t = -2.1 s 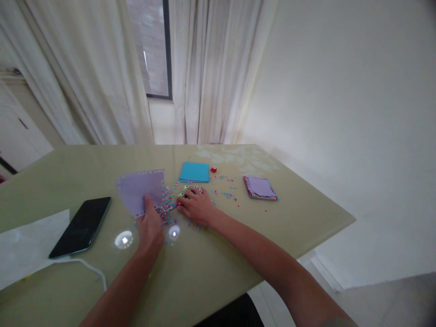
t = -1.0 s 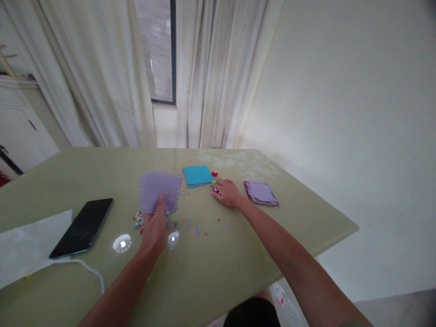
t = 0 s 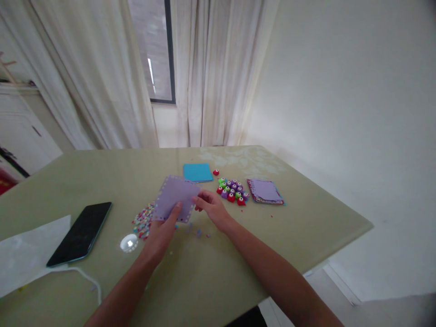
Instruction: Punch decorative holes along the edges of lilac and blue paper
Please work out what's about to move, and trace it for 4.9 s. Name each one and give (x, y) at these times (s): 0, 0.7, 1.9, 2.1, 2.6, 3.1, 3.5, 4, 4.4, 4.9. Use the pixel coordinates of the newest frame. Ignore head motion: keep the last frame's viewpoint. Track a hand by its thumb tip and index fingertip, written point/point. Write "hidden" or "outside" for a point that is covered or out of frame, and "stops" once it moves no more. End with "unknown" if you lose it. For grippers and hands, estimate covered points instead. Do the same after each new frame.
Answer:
left hand: (179, 201)/(178, 201) (180, 200)/(178, 203) (179, 203)/(179, 214) (179, 203)/(179, 212) (180, 203)/(179, 213) (177, 203)/(176, 212) (174, 201)/(174, 211) (176, 202)/(175, 211) (177, 202)/(175, 213) (181, 204)/(179, 213)
right hand: (194, 193)/(192, 201) (199, 192)/(198, 201) (197, 202)/(203, 186) (196, 203)/(203, 186) (194, 204)/(203, 186) (193, 207)/(201, 189) (192, 208)/(201, 189) (194, 205)/(199, 191) (198, 202)/(202, 194) (202, 192)/(203, 199)

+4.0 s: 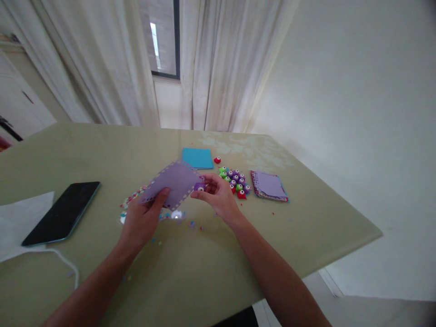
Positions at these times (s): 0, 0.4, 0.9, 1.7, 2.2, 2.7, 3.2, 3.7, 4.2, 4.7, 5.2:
lilac paper sheet with punched edges: (172, 183) (173, 184) (177, 186) (179, 188) (178, 187) (166, 181) (165, 181) (170, 181) stops
purple mini punch: (200, 187) (198, 185) (198, 187) (197, 187) (197, 188) (205, 199) (195, 194) (189, 197) stops
red mini punch: hidden hidden hidden hidden hidden (219, 180) (219, 180) (218, 182) (201, 183) stops
right hand: (188, 195)/(196, 179) (193, 192)/(199, 183) (199, 182)/(200, 188) (198, 182)/(200, 189) (197, 183)/(200, 188) (202, 203)/(199, 201) (195, 197)/(193, 185) (220, 183)/(217, 181) (194, 188)/(199, 178) (192, 190)/(201, 179) (190, 194)/(198, 182)

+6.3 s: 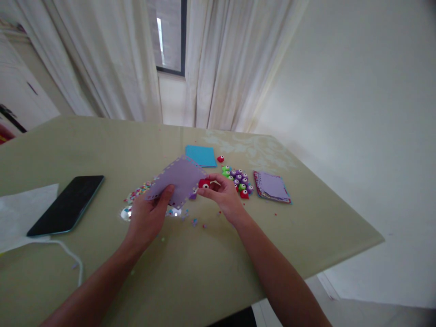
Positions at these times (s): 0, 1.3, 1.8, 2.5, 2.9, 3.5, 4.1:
lilac paper sheet with punched edges: (177, 181) (183, 184) (175, 178) (173, 177) (181, 183) (191, 183) (212, 169)
red mini punch: (204, 183) (208, 181) (210, 185) (222, 185) stops
left hand: (173, 187)/(172, 198) (178, 188)/(177, 198) (173, 184)/(173, 194) (176, 186)/(175, 195) (180, 189)/(178, 200) (170, 183)/(172, 196) (190, 197)/(191, 194)
right hand: (196, 191)/(202, 181) (203, 184)/(208, 182) (205, 191)/(205, 183) (220, 186)/(217, 185) (215, 171)/(215, 184) (206, 180)/(210, 186) (227, 168)/(227, 175)

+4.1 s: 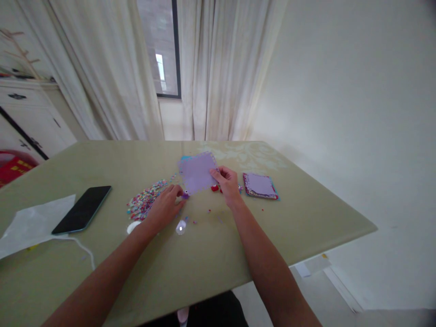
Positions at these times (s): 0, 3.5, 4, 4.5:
lilac paper sheet with punched edges: (199, 172) (260, 185) stops
purple mini punch: (185, 195) (168, 193) stops
right hand: (210, 170)/(213, 176) (270, 179)/(278, 177) (190, 173)/(191, 172) (197, 165)/(197, 166)

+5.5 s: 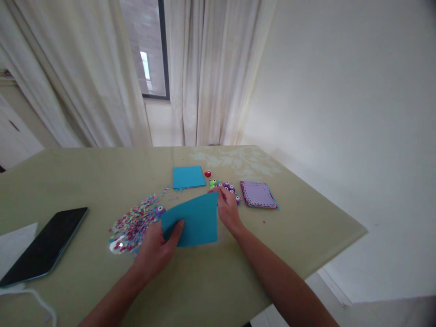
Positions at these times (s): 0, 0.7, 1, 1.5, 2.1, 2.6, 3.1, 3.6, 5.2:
blue paper sheet: (192, 220) (210, 242) (215, 256) (168, 199) (167, 193) (167, 190) (168, 190) (166, 188) (161, 198)
red mini punch: (211, 200) (211, 200) (211, 201) (208, 197) (193, 213) (189, 218) (190, 218) (189, 221) (191, 214)
left hand: (185, 223)/(185, 229) (190, 238)/(196, 232) (194, 243)/(198, 243) (167, 204)/(165, 210) (168, 206)/(158, 204) (169, 206)/(161, 208) (170, 206)/(165, 208) (169, 204)/(164, 209) (177, 209)/(170, 217)
right hand: (212, 187)/(209, 197) (192, 180)/(192, 181) (211, 195)/(212, 191) (200, 201)/(204, 193) (187, 217)/(189, 213) (184, 224)/(184, 220) (180, 230)/(184, 221) (178, 236)/(184, 228) (188, 215)/(192, 219)

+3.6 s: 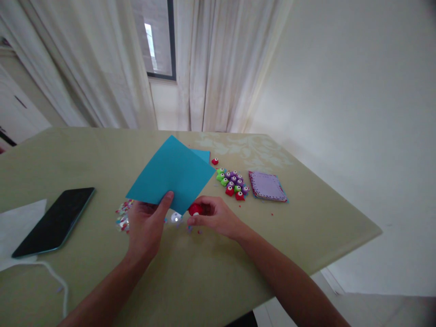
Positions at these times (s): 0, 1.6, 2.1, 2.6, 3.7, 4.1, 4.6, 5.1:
blue paper sheet: (172, 174) (167, 183) (169, 190) (162, 188) (172, 177) (166, 174) (160, 174) (162, 174)
red mini punch: (196, 210) (199, 203) (200, 201) (199, 201) (216, 186) stops
green mini punch: hidden hidden hidden hidden (223, 182) (220, 180) (208, 194) (203, 197)
left hand: (175, 191)/(170, 195) (184, 196)/(177, 203) (183, 197)/(178, 203) (178, 195)/(176, 198) (179, 196)/(177, 207) (176, 194)/(176, 208) (176, 194)/(174, 201) (179, 195)/(177, 202)
right hand: (185, 224)/(190, 215) (196, 204)/(198, 207) (195, 206)/(197, 200) (193, 211)/(197, 198) (223, 185)/(224, 179) (219, 185)/(220, 178) (199, 199)/(205, 189) (195, 203)/(202, 193)

